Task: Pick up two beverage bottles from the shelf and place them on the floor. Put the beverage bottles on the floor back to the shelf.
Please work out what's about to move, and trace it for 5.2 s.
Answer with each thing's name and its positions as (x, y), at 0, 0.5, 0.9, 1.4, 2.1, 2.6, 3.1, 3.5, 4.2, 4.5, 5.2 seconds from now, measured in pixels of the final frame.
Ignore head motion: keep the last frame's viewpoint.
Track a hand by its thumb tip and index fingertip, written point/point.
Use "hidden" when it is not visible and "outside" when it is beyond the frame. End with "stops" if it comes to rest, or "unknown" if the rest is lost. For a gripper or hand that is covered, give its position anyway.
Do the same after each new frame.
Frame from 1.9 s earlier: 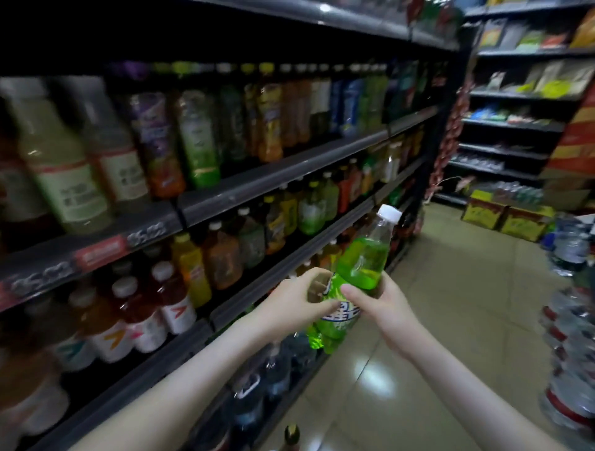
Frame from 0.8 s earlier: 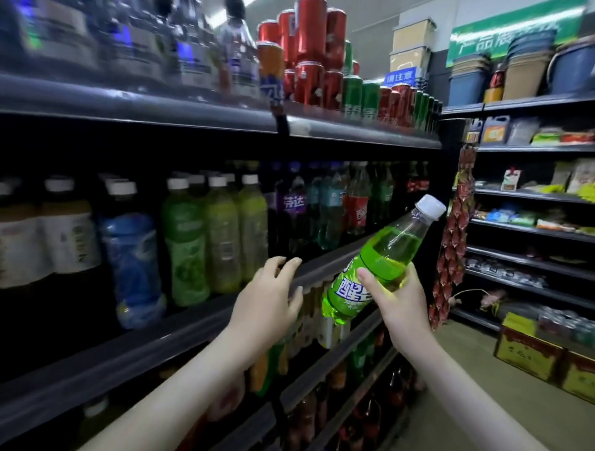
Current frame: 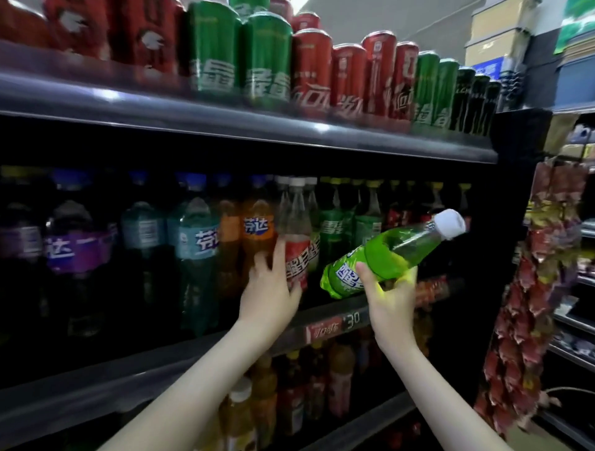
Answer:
green soda bottle with white cap: (386, 258) (332, 239) (321, 234) (329, 235) stops
left hand: (301, 274)/(280, 229) (315, 253)/(283, 212) (314, 254)/(290, 215) (289, 350)/(278, 319) unknown
right hand: (355, 265)/(378, 250) (319, 242)/(332, 230) (314, 266)/(321, 237) (294, 354)/(288, 318) unknown

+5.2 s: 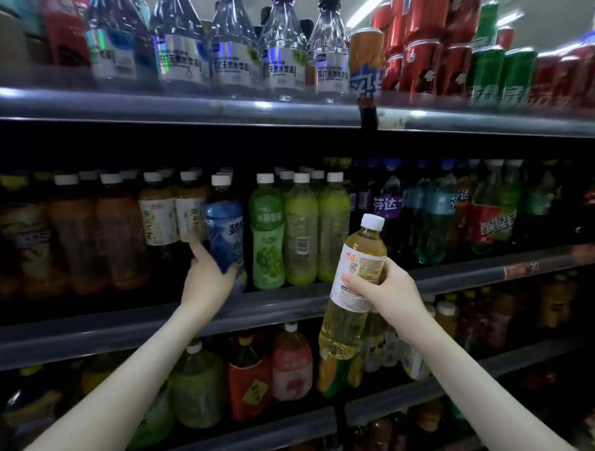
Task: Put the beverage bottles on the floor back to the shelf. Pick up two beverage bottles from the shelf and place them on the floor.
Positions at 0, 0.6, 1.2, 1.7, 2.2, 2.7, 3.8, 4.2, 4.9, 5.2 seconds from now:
jasmine tea bottle with white label: (353, 286) (352, 281) (461, 275) (490, 249) (461, 251) (266, 260) (157, 225) (154, 229) (162, 229) hidden
left hand: (239, 263)/(199, 230) (283, 294)/(266, 247) (399, 273)/(397, 259) (399, 240)/(382, 202) (403, 247)/(394, 218) (271, 301)/(257, 260) (182, 259)/(149, 240) (179, 257)/(147, 244) (60, 408)/(44, 377) outside
right hand: (342, 276)/(353, 260) (346, 274)/(352, 258) (462, 267)/(467, 254) (487, 243)/(490, 231) (451, 247)/(453, 232) (256, 258)/(258, 237) (173, 278)/(180, 239) (172, 274)/(177, 232) (63, 408)/(57, 374) outside

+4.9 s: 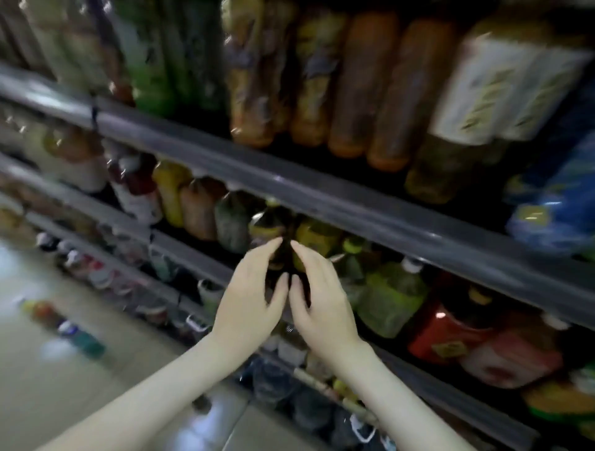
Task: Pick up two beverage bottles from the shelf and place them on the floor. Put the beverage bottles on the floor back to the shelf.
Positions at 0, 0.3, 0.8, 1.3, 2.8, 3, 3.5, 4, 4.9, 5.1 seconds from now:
dark purple juice bottle with yellow cap: hidden hidden (152, 388) (163, 406) hidden outside outside outside outside outside
left hand: (288, 271)/(282, 235) (144, 349)/(133, 319) (102, 417)/(105, 395) (125, 419)/(125, 402) unknown
right hand: (292, 274)/(292, 238) (177, 333)/(173, 313) (165, 391)/(169, 376) (170, 407)/(173, 398) outside outside outside outside outside outside

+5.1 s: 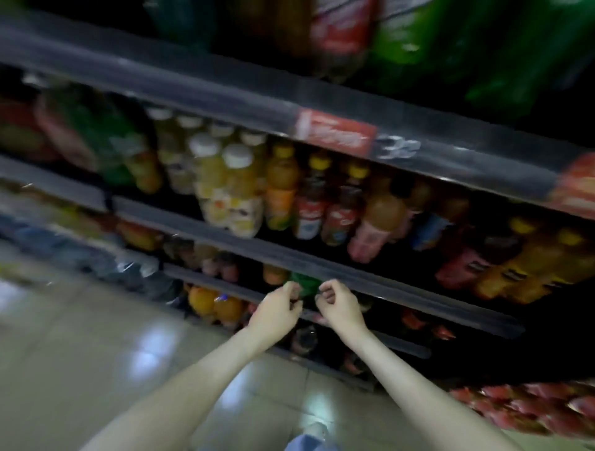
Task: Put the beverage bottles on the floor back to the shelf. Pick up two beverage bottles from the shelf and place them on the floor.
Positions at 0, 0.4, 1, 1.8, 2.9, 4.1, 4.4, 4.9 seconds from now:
left hand: (290, 302)/(289, 287) outside outside outside outside outside outside outside
right hand: (310, 298)/(311, 292) (25, 321)/(38, 311) outside outside outside outside outside outside

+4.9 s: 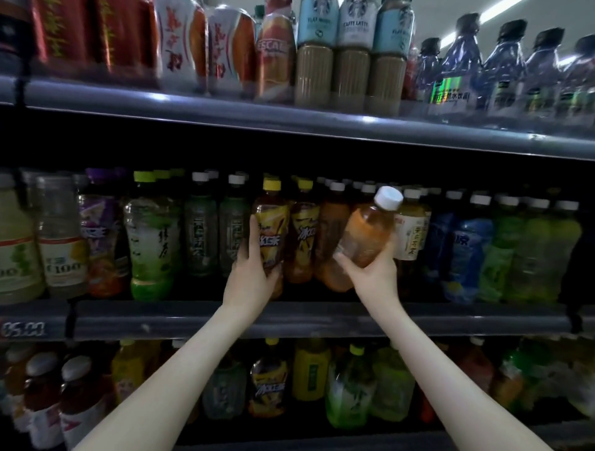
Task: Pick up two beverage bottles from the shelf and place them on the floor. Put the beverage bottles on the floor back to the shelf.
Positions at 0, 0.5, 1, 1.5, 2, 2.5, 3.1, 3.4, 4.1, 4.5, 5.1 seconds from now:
orange tea bottle with white cap: (363, 240) (344, 241) hidden hidden hidden hidden (329, 246) stops
small yellow juice bottle with white cap: outside outside outside outside outside outside outside (533, 414) outside (543, 373) (535, 374)
left hand: (282, 262)/(252, 214) (283, 268)/(269, 222) (110, 449)/(132, 417) outside outside outside outside outside/(530, 419) outside outside/(557, 357) outside/(545, 366)
right hand: (337, 254)/(374, 227) (323, 252)/(361, 225) (140, 446)/(143, 410) outside outside outside outside (522, 448)/(543, 412) outside outside outside

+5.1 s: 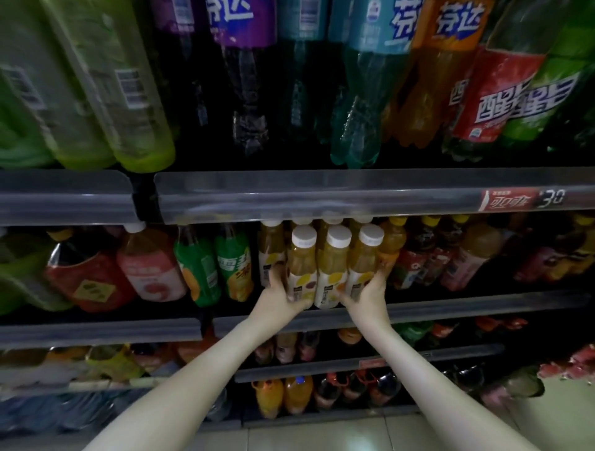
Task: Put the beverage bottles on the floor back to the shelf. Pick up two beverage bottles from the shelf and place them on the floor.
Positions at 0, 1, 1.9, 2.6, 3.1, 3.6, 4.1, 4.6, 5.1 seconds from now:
teal Fanta bottle with blue cap: outside outside outside outside outside outside outside (519, 54) (358, 61)
left hand: (310, 295)/(278, 263) outside outside outside outside outside (169, 115)/outside (368, 110)/(357, 26) (328, 113)/(319, 21)
right hand: (336, 293)/(370, 266) outside outside outside outside outside (325, 53)/outside (480, 50)/(543, 7) (316, 53)/(361, 10)

